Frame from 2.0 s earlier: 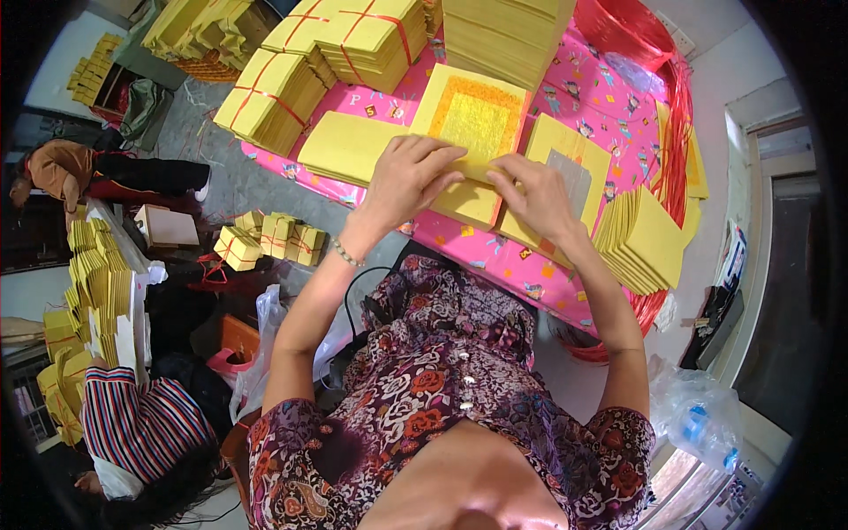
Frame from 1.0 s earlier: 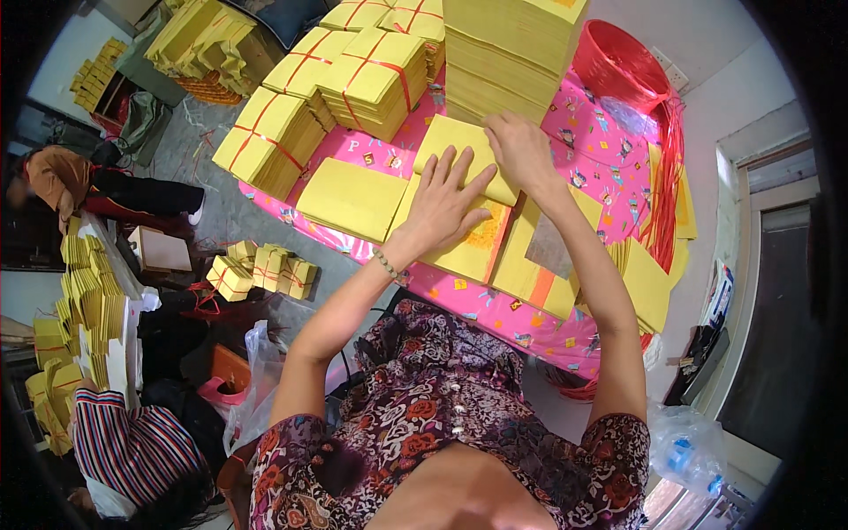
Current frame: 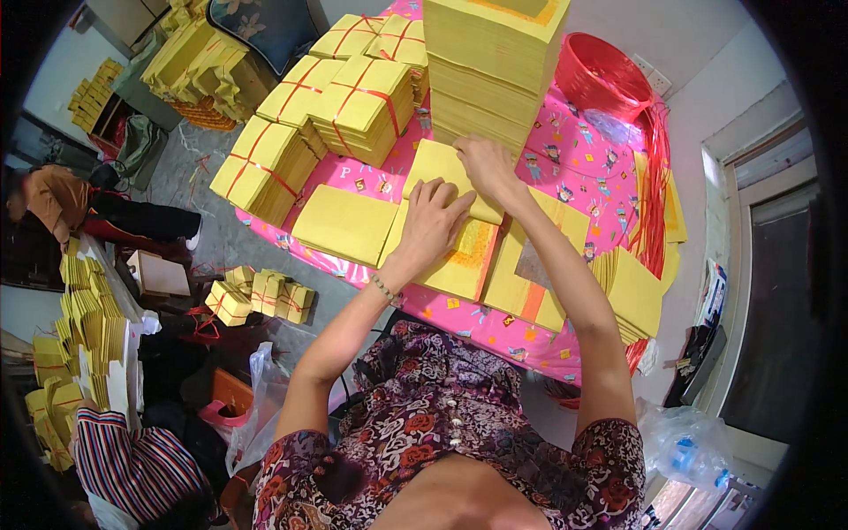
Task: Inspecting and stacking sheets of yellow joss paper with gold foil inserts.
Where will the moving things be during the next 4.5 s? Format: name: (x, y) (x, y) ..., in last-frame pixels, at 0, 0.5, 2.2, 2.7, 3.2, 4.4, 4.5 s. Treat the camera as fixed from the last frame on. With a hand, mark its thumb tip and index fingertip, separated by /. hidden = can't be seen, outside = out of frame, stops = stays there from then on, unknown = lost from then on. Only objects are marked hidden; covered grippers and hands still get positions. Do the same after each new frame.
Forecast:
left hand: (465, 217)/(471, 195) (466, 239)/(465, 201) (457, 245)/(455, 205) (461, 250)/(462, 210) (464, 249)/(465, 210) (450, 251)/(441, 202) (449, 251)/(439, 201)
right hand: (459, 155)/(460, 150) (462, 155)/(460, 150) (487, 211)/(497, 226) (486, 210)/(497, 227) (476, 244)/(482, 205) (458, 258)/(462, 208) (458, 258)/(462, 208)

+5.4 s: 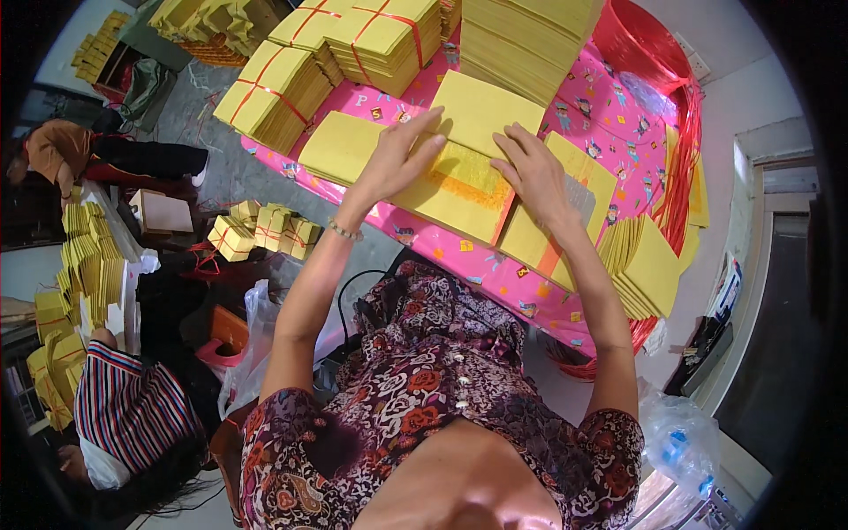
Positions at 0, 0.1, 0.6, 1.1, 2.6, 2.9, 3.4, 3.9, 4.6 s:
sheaf of yellow joss paper with gold foil: (485, 115) (485, 114) (439, 112) (355, 137) (361, 150) stops
sheaf of yellow joss paper with gold foil: (466, 185) (466, 185) (466, 185) (466, 185) (466, 185) (466, 185) (473, 170) (477, 168) (479, 163)
left hand: (446, 146)/(440, 112) (442, 130)/(431, 102) (418, 117)/(385, 89) (327, 145)/(308, 131) (333, 155)/(299, 132) (369, 155)/(356, 129) (445, 221)/(451, 201) (451, 213)/(449, 205) (452, 208)/(447, 202)
right hand: (499, 164)/(498, 135) (500, 160)/(501, 138) (472, 136)/(479, 106) (386, 113)/(388, 98) (452, 156)/(456, 145) (495, 228)/(500, 210) (490, 232)/(499, 221) (493, 213)/(500, 213) (494, 210)/(501, 214)

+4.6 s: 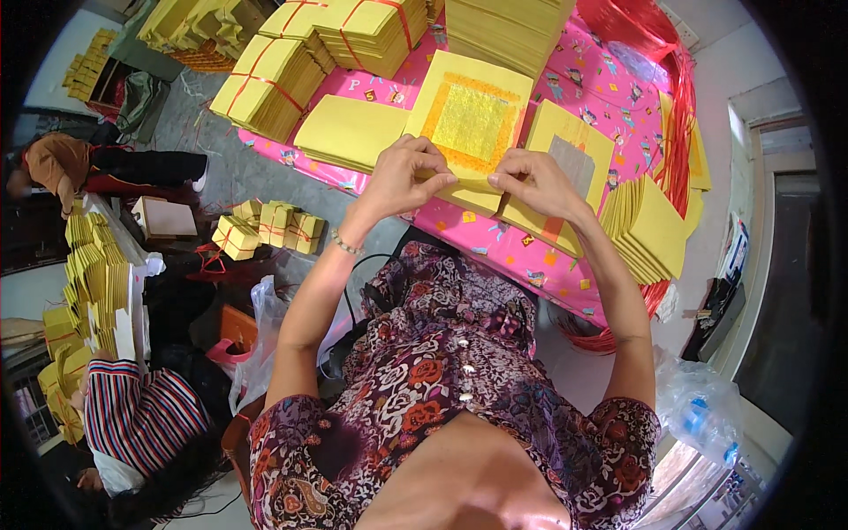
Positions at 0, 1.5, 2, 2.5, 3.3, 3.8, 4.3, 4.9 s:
sheaf of yellow joss paper with gold foil: (469, 122) (474, 112) (472, 78) (467, 75) (466, 77) (465, 76) (486, 74) (498, 78)
left hand: (450, 180)/(445, 175) (453, 167)/(451, 150) (492, 156)/(504, 110) (501, 147)/(506, 103) (499, 144)/(499, 98) (498, 151)/(490, 107) (489, 162)/(482, 115) (484, 162)/(479, 114)
right hand: (492, 180)/(501, 185) (487, 172)/(501, 167) (514, 80)/(521, 78) (504, 65)/(512, 62) (479, 68)/(481, 66) (479, 68)/(479, 64) (473, 74)/(474, 66) (470, 73)/(471, 65)

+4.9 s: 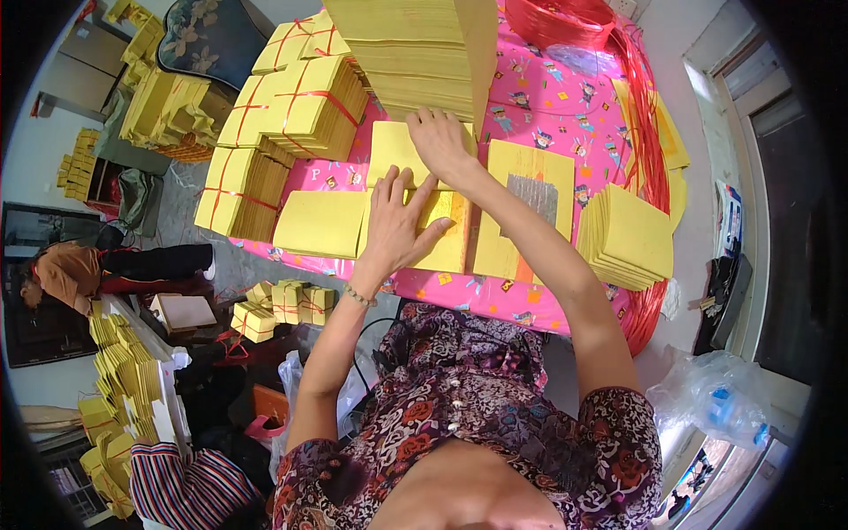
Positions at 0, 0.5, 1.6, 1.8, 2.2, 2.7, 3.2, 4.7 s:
left hand: (449, 220)/(432, 175) (448, 225)/(425, 176) (443, 226)/(422, 178) (444, 227)/(430, 176) (446, 227)/(440, 181) (447, 226)/(440, 182) (446, 223)/(441, 179) (421, 220)/(404, 175)
right hand: (419, 131)/(417, 123) (472, 171)/(486, 170) (460, 183)/(471, 190) (459, 181)/(471, 189) (459, 181)/(472, 191) (464, 187)/(473, 174) (456, 230)/(453, 180) (435, 230)/(426, 180)

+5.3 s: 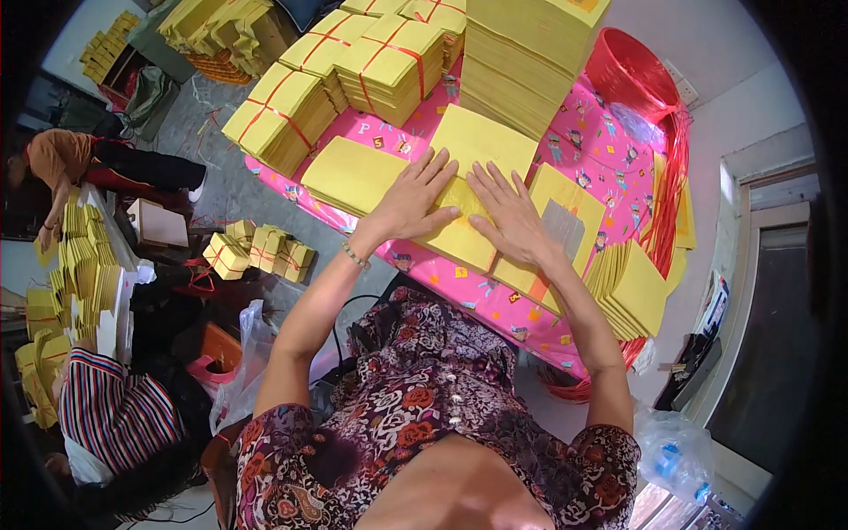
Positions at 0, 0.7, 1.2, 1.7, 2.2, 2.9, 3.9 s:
sheaf of yellow joss paper with gold foil: (482, 147) (477, 143) (402, 139) (361, 160) (362, 173) stops
left hand: (456, 210)/(453, 162) (462, 157)/(412, 130) (388, 150)/(356, 124) (325, 194)/(297, 179) (339, 186)/(308, 176) (373, 190)/(363, 158) (436, 245)/(442, 220)
right hand: (471, 218)/(473, 174) (489, 179)/(491, 170) (444, 122)/(451, 104) (393, 136)/(395, 132) (392, 150)/(397, 139) (389, 159)/(396, 148) (482, 275)/(492, 251)

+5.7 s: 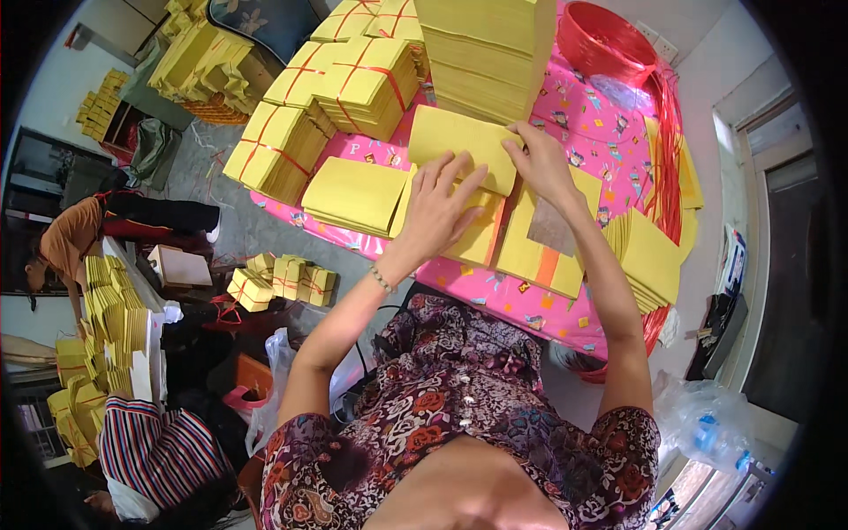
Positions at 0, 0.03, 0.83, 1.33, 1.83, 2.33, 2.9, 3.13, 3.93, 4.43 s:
left hand: (476, 209)/(484, 174) (477, 207)/(485, 170) (488, 199)/(488, 158) (491, 200)/(484, 158) (490, 217)/(483, 171) (484, 218)/(481, 175) (484, 218)/(484, 178) (484, 217)/(484, 178) (481, 218)/(481, 175) (468, 213)/(468, 169)
right hand: (504, 146)/(509, 136) (504, 142)/(509, 131) (466, 125)/(469, 119) (465, 130)/(468, 122) (466, 129)/(467, 123) (463, 130)/(463, 122) (459, 130)/(461, 121) (472, 134)/(469, 121) (492, 226)/(495, 183) (476, 222)/(477, 175)

